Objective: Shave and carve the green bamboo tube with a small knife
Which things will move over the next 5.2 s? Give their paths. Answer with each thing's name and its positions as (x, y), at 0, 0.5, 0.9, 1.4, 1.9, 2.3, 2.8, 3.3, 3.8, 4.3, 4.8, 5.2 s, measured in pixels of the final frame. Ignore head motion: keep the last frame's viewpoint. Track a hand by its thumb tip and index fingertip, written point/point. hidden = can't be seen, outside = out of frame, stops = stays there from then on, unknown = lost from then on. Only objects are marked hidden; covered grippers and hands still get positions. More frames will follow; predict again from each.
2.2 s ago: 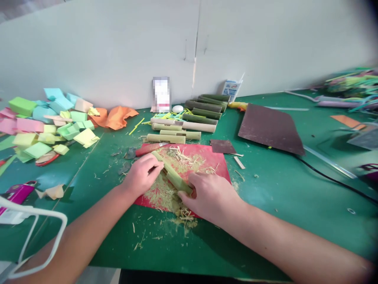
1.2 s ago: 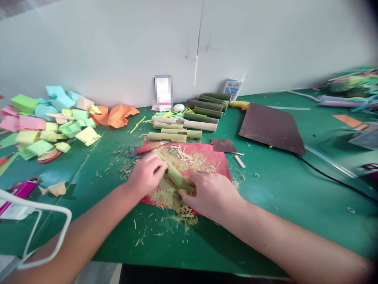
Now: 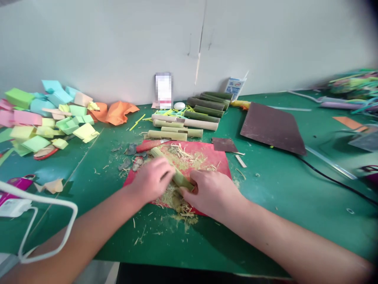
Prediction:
notched green bamboo tube: (176, 174) (175, 166) (174, 165) (174, 165) (173, 167) stops
small dark sandpaper scrap: (165, 174) (152, 158) (148, 154) (148, 152) (152, 158) (154, 159) (153, 156) (163, 170) (156, 162) (155, 159) (166, 173) (167, 174)
left hand: (172, 170)/(171, 176) (160, 155)/(161, 157) (156, 152)/(157, 151) (155, 150)/(156, 149) (165, 158)/(163, 164) (165, 158)/(162, 165) (166, 159)/(163, 165) (169, 163)/(169, 166) (164, 158)/(162, 164) (172, 166)/(170, 172) (177, 173)/(175, 179) (175, 169)/(175, 174)
right hand: (186, 187)/(194, 188) (190, 179)/(198, 180) (189, 180)/(197, 179) (190, 179)/(197, 178) (186, 182)/(195, 183) stops

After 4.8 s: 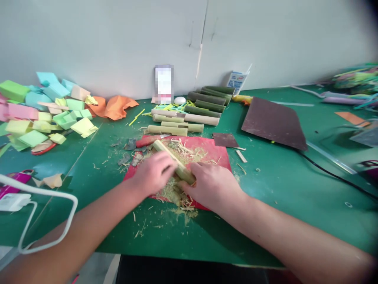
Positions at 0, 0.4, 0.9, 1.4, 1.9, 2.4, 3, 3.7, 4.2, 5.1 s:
small dark sandpaper scrap: (167, 168) (168, 169) (154, 150) (161, 160) (165, 169) (157, 156) (155, 154) (177, 179) (148, 148) (159, 165)
left hand: (178, 169)/(176, 174) (176, 165)/(176, 169) (170, 154)/(167, 162) (168, 155)/(166, 162) (167, 157)/(166, 162) (166, 155)/(165, 161) (164, 153)/(162, 161) (175, 165)/(173, 171) (164, 152)/(163, 159) (171, 164)/(172, 167)

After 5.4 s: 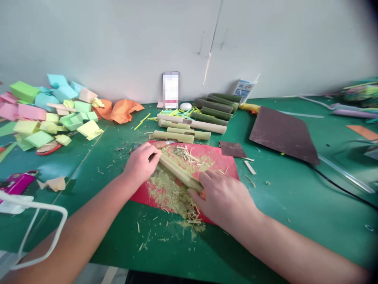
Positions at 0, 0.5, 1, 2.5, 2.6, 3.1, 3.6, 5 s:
small dark sandpaper scrap: (152, 156) (153, 156) (170, 178) (151, 159) (155, 162) (154, 159) stops
left hand: (162, 155)/(161, 159) (161, 155)/(162, 155) (174, 167)/(173, 173) (160, 155)/(160, 158) (164, 160)/(164, 162) (165, 159)/(166, 161) (166, 160)/(167, 162) (162, 158)/(162, 163)
right hand: (196, 187)/(203, 187) (197, 184)/(206, 188) (195, 187)/(203, 188) (193, 192)/(202, 193) (193, 192)/(202, 193) (194, 190)/(199, 189) (193, 187)/(199, 189) (190, 186)/(193, 185)

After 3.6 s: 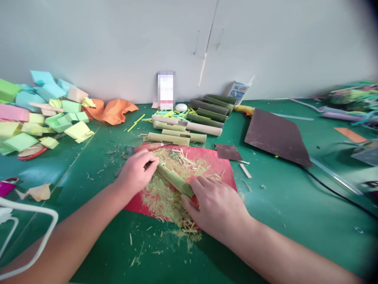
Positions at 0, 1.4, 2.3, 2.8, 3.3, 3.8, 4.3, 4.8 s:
small dark sandpaper scrap: (148, 164) (146, 164) (142, 161) (145, 166) (149, 168) (148, 171) (156, 177) (145, 161)
left hand: (161, 164)/(161, 167) (156, 162)/(156, 167) (150, 158)/(152, 159) (157, 165)/(158, 170) (158, 164)/(157, 170) (154, 162)/(153, 168) (159, 166)/(158, 172) (153, 158)/(154, 159)

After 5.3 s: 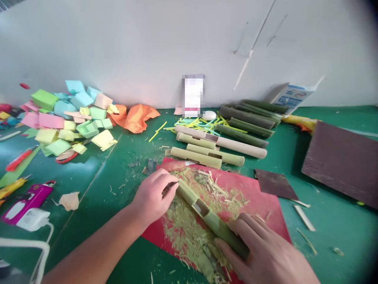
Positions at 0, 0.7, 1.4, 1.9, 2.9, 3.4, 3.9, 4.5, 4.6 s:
notched green bamboo tube: (208, 215) (209, 216) (209, 208) (209, 207) (213, 205) (211, 210) (209, 216) stops
small dark sandpaper scrap: (169, 188) (170, 178) (166, 178) (162, 177) (167, 187) (172, 193) (169, 195) (178, 203) (178, 202)
left hand: (175, 184)/(179, 181) (177, 179)/(177, 180) (173, 181)/(173, 175) (172, 178)/(173, 176) (177, 192)/(179, 192) (181, 199)/(180, 191) (182, 194)/(181, 198) (187, 197)/(183, 204) (186, 197)/(182, 204)
right hand: (222, 235)/(231, 235) (223, 234)/(230, 233) (224, 225)/(228, 222) (227, 223)/(229, 214) (239, 225)/(234, 210) (222, 223)/(225, 216) (218, 231)/(225, 230) (219, 231)/(225, 234) (220, 232)/(226, 235)

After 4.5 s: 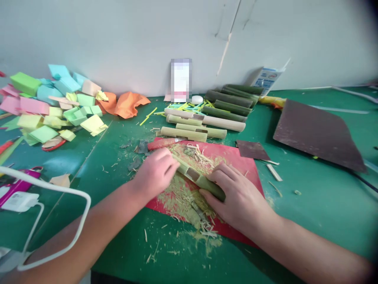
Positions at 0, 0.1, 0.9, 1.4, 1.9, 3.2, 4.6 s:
notched green bamboo tube: (198, 178) (198, 179) (199, 180) (199, 178) (198, 178) (208, 185) (211, 186)
small dark sandpaper scrap: (169, 168) (168, 168) (161, 153) (165, 158) (167, 155) (196, 190) (197, 183)
left hand: (177, 162)/(173, 169) (176, 162)/(172, 169) (162, 147)/(164, 153) (174, 159)/(174, 160) (175, 159)/(175, 157) (197, 190)/(200, 191) (197, 184)/(196, 176)

